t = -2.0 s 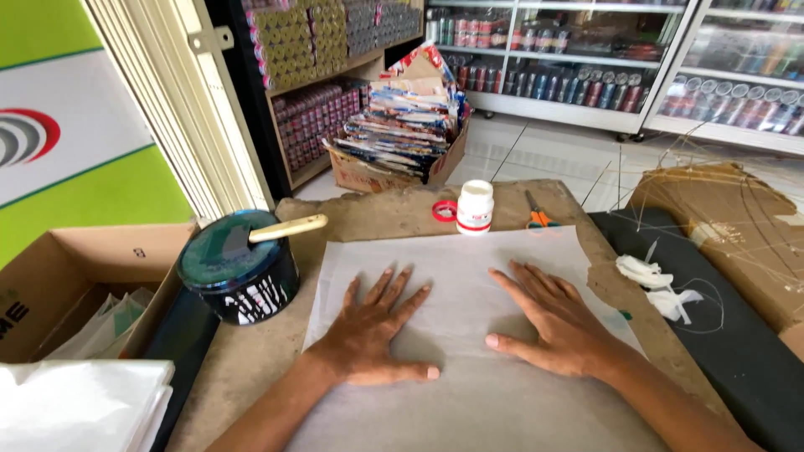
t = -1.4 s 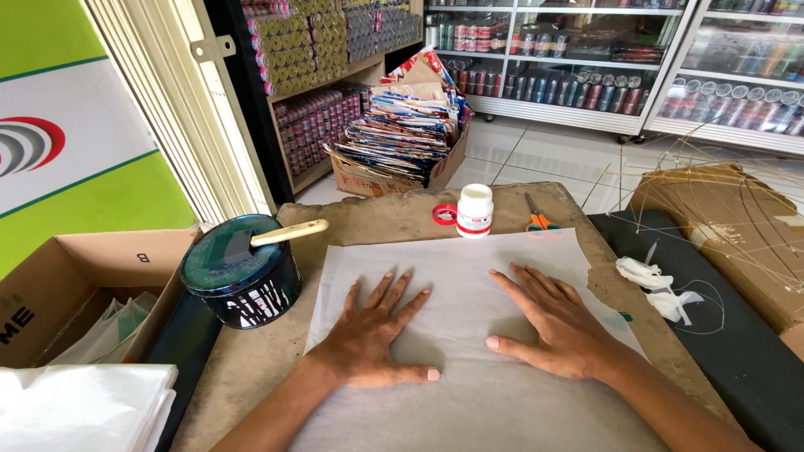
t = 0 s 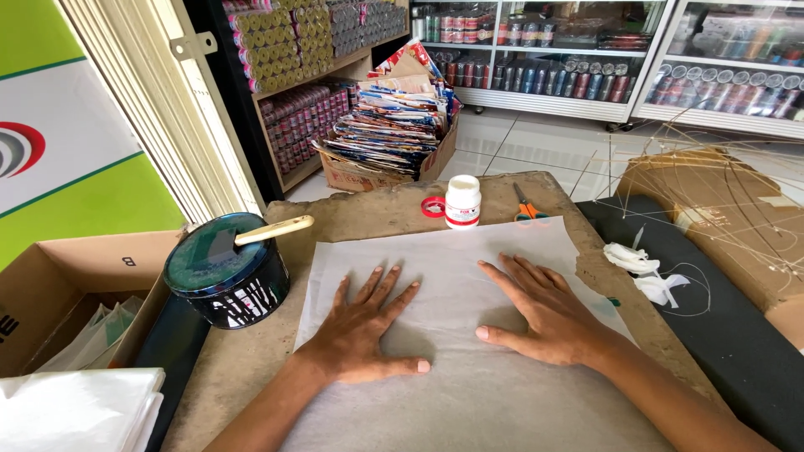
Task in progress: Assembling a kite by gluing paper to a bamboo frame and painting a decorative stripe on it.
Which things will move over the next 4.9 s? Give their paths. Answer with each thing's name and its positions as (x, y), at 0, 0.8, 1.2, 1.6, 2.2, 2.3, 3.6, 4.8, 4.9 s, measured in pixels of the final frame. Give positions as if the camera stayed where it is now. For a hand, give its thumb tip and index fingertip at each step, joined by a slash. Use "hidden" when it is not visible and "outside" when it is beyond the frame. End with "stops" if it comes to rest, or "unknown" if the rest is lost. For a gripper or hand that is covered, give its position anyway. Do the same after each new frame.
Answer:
translucent white paper sheet: (465, 352) (464, 352) (464, 353) (468, 352) (467, 349) (467, 350) (458, 296) stops
left hand: (428, 370)/(420, 280) (429, 370)/(420, 280) (428, 370)/(420, 280) (426, 359)/(416, 279) (411, 347)/(404, 283) (410, 346)/(401, 280) (417, 314)/(413, 283) (693, 234)/(693, 226) (711, 235)/(707, 230)
right hand: (481, 331)/(479, 263) (482, 333)/(480, 263) (481, 332)/(480, 263) (482, 332)/(480, 263) (486, 327)/(484, 268) (486, 327)/(484, 263) (571, 300)/(568, 284) outside outside

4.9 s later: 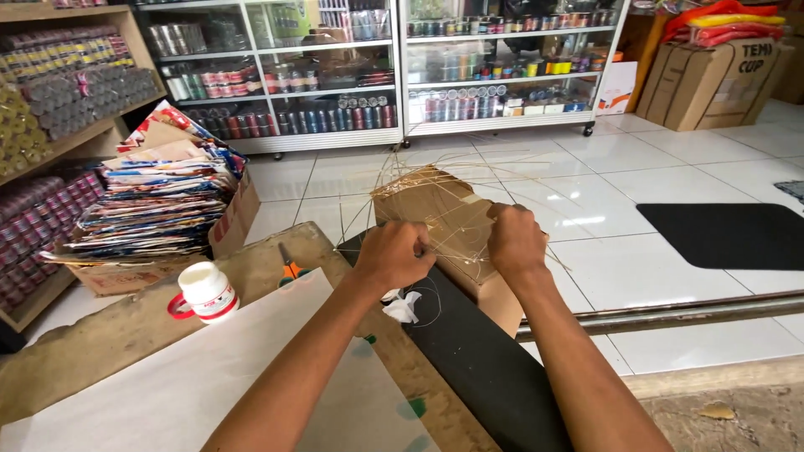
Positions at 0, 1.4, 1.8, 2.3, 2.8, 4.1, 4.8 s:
bamboo and string kite frame: (465, 230) (445, 193) (376, 185) (163, 321) (121, 379) (132, 379) (127, 384)
left hand: (426, 255)/(425, 249) (410, 161)/(412, 163) (347, 149)/(341, 141) (125, 241)/(120, 223) (98, 322)/(94, 286) (113, 321)/(104, 286) (101, 322)/(99, 292)
right hand: (500, 229)/(492, 217) (474, 220)/(466, 211) (416, 231)/(406, 222) (195, 401)/(202, 390) outside outside outside

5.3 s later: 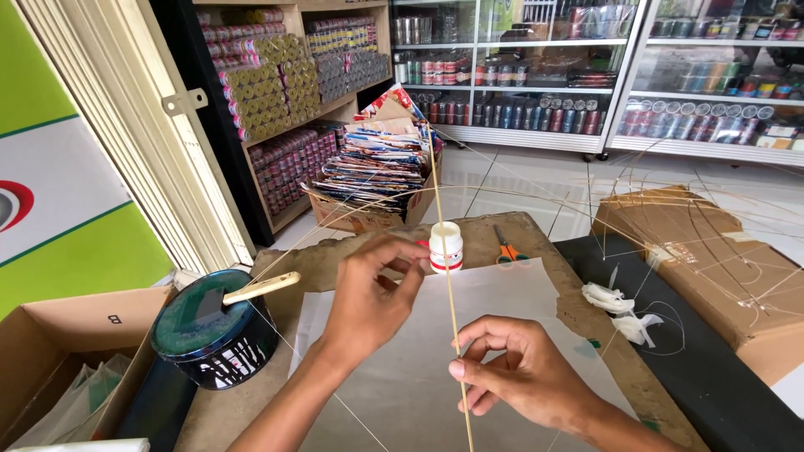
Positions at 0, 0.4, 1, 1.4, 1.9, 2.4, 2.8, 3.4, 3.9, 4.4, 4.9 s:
bamboo and string kite frame: (450, 289) (447, 289) (438, 292) (437, 290) (438, 291) (455, 280) (456, 289) (445, 310) (441, 321) (447, 316) (451, 299)
white glue jar with red label: (446, 247) (446, 247) (446, 247) (447, 244) (446, 243) (465, 244) (480, 308) (474, 332) (473, 343) stops
left hand: (421, 265)/(433, 259) (449, 270)/(442, 255) (438, 270)/(437, 255) (436, 260)/(432, 247) (437, 266)/(431, 256) (454, 256)/(450, 238) (452, 261)/(449, 240) (442, 286)/(436, 266) (441, 301)/(435, 280) (429, 300)/(424, 275) (311, 344)/(303, 337)
right hand: (450, 368)/(452, 356) (450, 368)/(449, 356) (467, 321)/(464, 301) (439, 266)/(462, 219) (432, 265)/(448, 227) (451, 270)/(457, 219) (476, 337)/(471, 264) (475, 366)/(460, 285) (475, 338)/(470, 289) (446, 350)/(445, 307) (449, 335)/(448, 287)

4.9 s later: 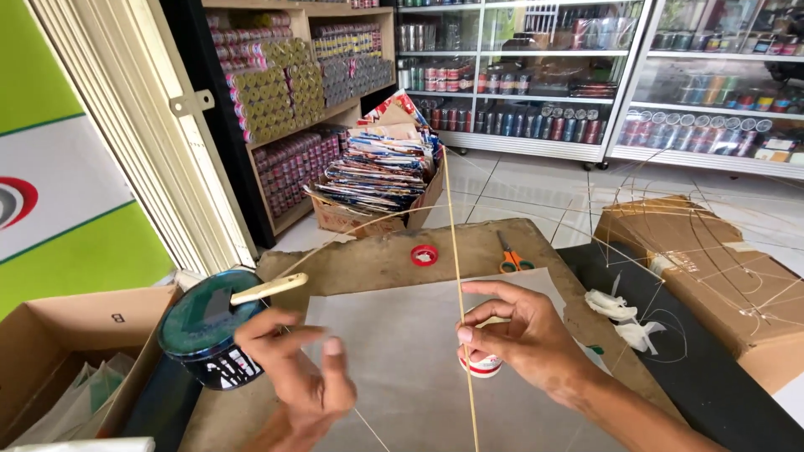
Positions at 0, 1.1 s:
bamboo and string kite frame: (461, 301) (429, 308)
left hand: (328, 342)/(319, 335) (364, 292)/(358, 290)
right hand: (459, 337)/(458, 290) (431, 348)/(428, 299)

